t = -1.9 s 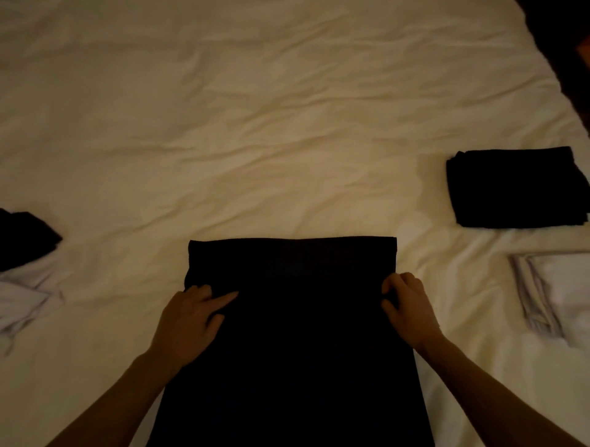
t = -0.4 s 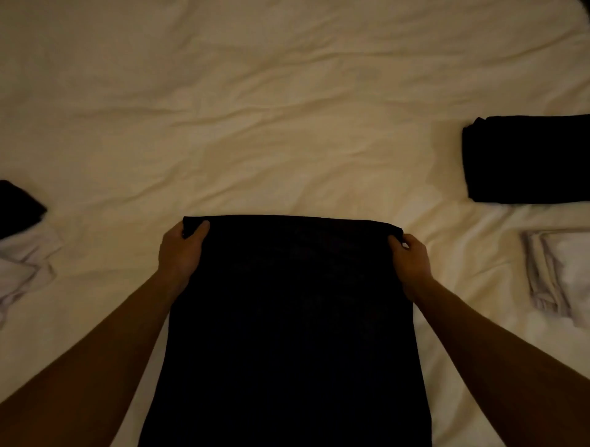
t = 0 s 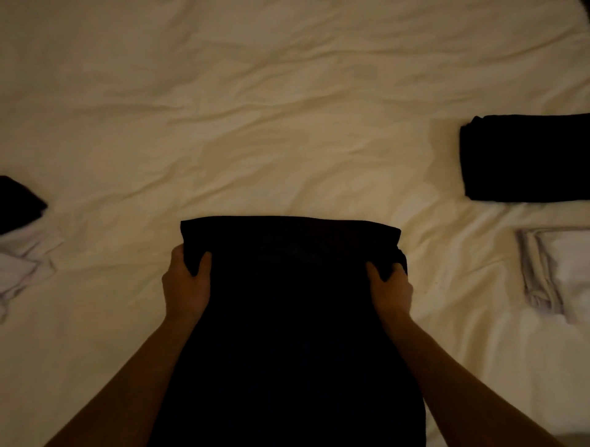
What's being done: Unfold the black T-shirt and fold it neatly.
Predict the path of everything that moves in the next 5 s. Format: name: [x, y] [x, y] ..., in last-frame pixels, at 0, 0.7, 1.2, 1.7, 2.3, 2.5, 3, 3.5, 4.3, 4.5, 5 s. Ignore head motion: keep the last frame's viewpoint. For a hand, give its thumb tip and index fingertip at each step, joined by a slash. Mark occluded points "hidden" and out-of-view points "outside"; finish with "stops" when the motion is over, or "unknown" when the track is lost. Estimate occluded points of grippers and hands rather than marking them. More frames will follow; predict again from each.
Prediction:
plain black T-shirt: [290, 332] [287, 335] [291, 316] [291, 316] [286, 311] [287, 316] [287, 316] [285, 312] [284, 367] [285, 370] [284, 365]
left hand: [207, 249]/[192, 242] [201, 216]/[196, 226] [258, 216]/[243, 189] [219, 223]/[206, 201] [200, 184]/[196, 183] [210, 200]/[178, 181] [237, 242]/[215, 213] [203, 195]/[198, 196] [170, 281]/[168, 272] [175, 341]/[182, 332] [189, 290]/[178, 285]
right hand: [373, 261]/[380, 264] [381, 226]/[384, 228] [345, 220]/[363, 199] [366, 231]/[385, 209] [390, 194]/[400, 196] [377, 209]/[406, 193] [347, 247]/[367, 224] [378, 206]/[386, 206] [417, 282]/[413, 279] [409, 331]/[400, 322] [400, 297]/[409, 290]

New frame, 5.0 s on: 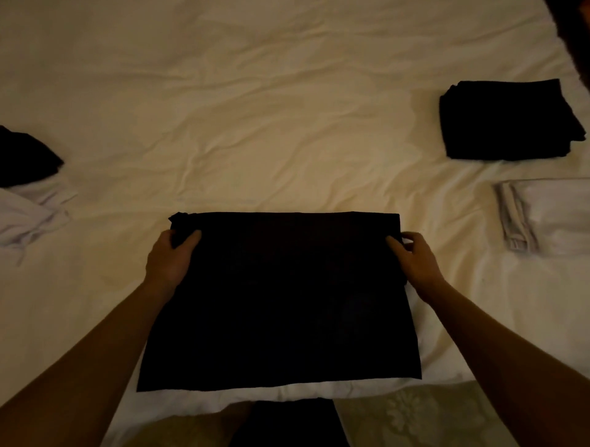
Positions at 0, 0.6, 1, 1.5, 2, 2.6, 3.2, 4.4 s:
plain black T-shirt: [284, 300] [283, 297] [286, 297] [286, 298] [284, 300] [284, 270] stops
left hand: [197, 228]/[186, 231] [188, 211]/[182, 218] [195, 242]/[168, 239] [272, 236]/[262, 214] [198, 225]/[193, 229] [194, 248]/[181, 251] [172, 285]/[162, 299] [196, 213]/[191, 211]
right hand: [389, 235]/[398, 234] [382, 220]/[390, 224] [381, 238]/[402, 247] [306, 234]/[323, 217] [375, 228]/[382, 236] [378, 243]/[386, 257] [390, 280]/[405, 292] [381, 214]/[385, 212]

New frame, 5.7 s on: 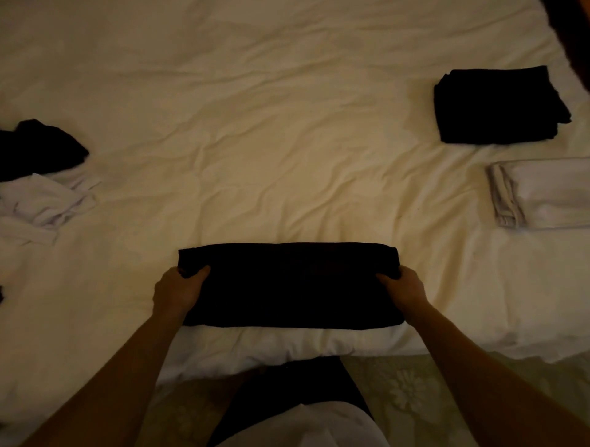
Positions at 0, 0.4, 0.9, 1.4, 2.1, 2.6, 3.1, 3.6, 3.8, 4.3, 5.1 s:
plain black T-shirt: [289, 286] [291, 280] [290, 279] [292, 278] [292, 273] [291, 275] [243, 273] [239, 269] [235, 277] [246, 275] [264, 252]
left hand: [209, 266]/[190, 273] [203, 255]/[193, 263] [201, 261]/[175, 251] [240, 261]/[222, 243] [192, 257]/[178, 252] [301, 269]/[287, 246] [279, 262]/[287, 260] [204, 263]/[194, 260] [192, 256]/[192, 250] [217, 261]/[211, 239] [222, 237]/[226, 230]
right hand: [377, 273]/[384, 272] [384, 260]/[390, 261] [378, 264]/[401, 253] [347, 257]/[363, 240] [386, 253]/[393, 248] [386, 251]/[386, 249] [267, 246]/[284, 229] [204, 305]/[195, 292] [259, 266]/[261, 252] [265, 283]/[276, 258] [312, 238]/[310, 233]

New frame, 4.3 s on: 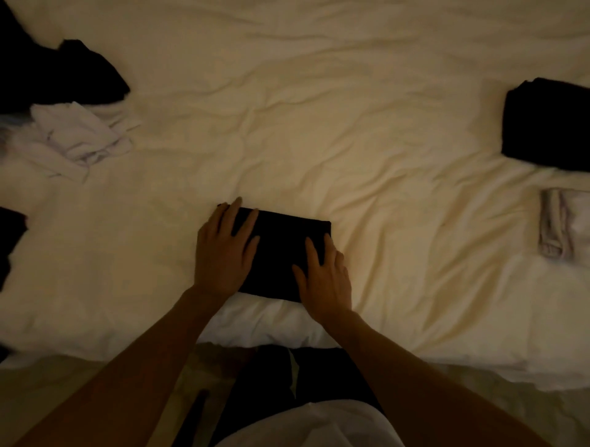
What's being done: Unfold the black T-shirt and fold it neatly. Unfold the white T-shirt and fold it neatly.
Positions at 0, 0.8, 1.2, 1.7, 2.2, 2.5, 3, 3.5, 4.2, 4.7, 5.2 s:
plain black T-shirt: [277, 253] [312, 237] [435, 200] outside outside outside [571, 128] [560, 129] stops
left hand: [254, 234]/[250, 210] [276, 214]/[275, 205] [383, 156]/[339, 141] outside outside outside [573, 88]/[552, 66] [584, 108]/[560, 90] outside [525, 78]/[501, 87] [170, 185]/[177, 180]
right hand: [296, 266]/[310, 242] [367, 233]/[365, 226] [548, 208]/[545, 195] outside outside outside outside outside outside [589, 85]/[563, 83] [232, 183]/[230, 182]

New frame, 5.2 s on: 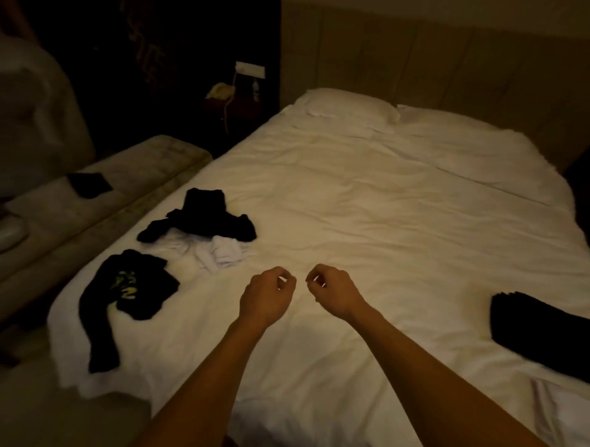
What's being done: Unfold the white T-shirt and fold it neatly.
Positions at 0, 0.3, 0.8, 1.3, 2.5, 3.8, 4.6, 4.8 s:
white printed T-shirt: [207, 251] [207, 251] [207, 251] [207, 251] [242, 240] [386, 238] [350, 235] [354, 228]
left hand: [291, 275]/[290, 276] [244, 275]/[245, 277] [189, 267]/[190, 269] [191, 254]/[192, 258] [234, 228]/[232, 232] [335, 118]/[337, 131] [428, 102]/[406, 79] [378, 221]/[375, 206]
right hand: [309, 281]/[307, 281] [265, 273]/[262, 275] [207, 259]/[205, 261] [200, 253]/[204, 251] [249, 204]/[248, 203] [512, 133]/[508, 136] [394, 113]/[390, 115] [421, 91]/[406, 89]

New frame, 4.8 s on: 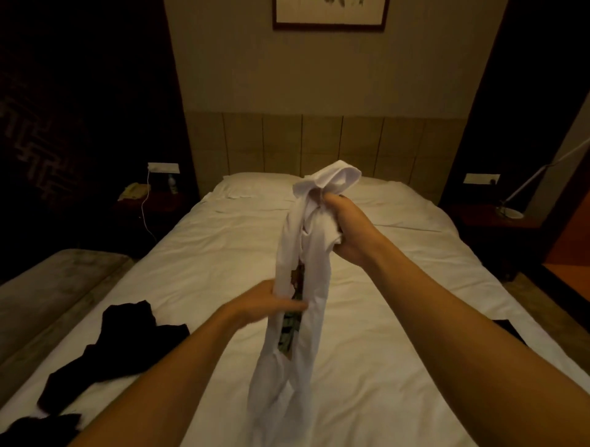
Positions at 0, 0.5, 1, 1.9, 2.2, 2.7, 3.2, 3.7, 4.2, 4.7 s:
white printed T-shirt: [297, 309] [299, 318] [276, 341] [281, 360] [321, 348] [336, 345] [297, 359] [308, 389] outside outside
left hand: [313, 304]/[307, 287] [303, 254]/[303, 255] [269, 295]/[275, 277] [270, 276]/[280, 269] [305, 282]/[305, 289] [361, 193]/[370, 201] [300, 165]/[312, 179] [240, 213]/[246, 230] outside/[45, 28] [265, 377]/[248, 389]
right hand: [313, 196]/[301, 196] [307, 263]/[337, 219] [302, 276]/[298, 262] [310, 260]/[297, 244] [331, 244]/[326, 252] [394, 244]/[385, 199] [403, 298]/[411, 297] [456, 246]/[447, 256] unknown

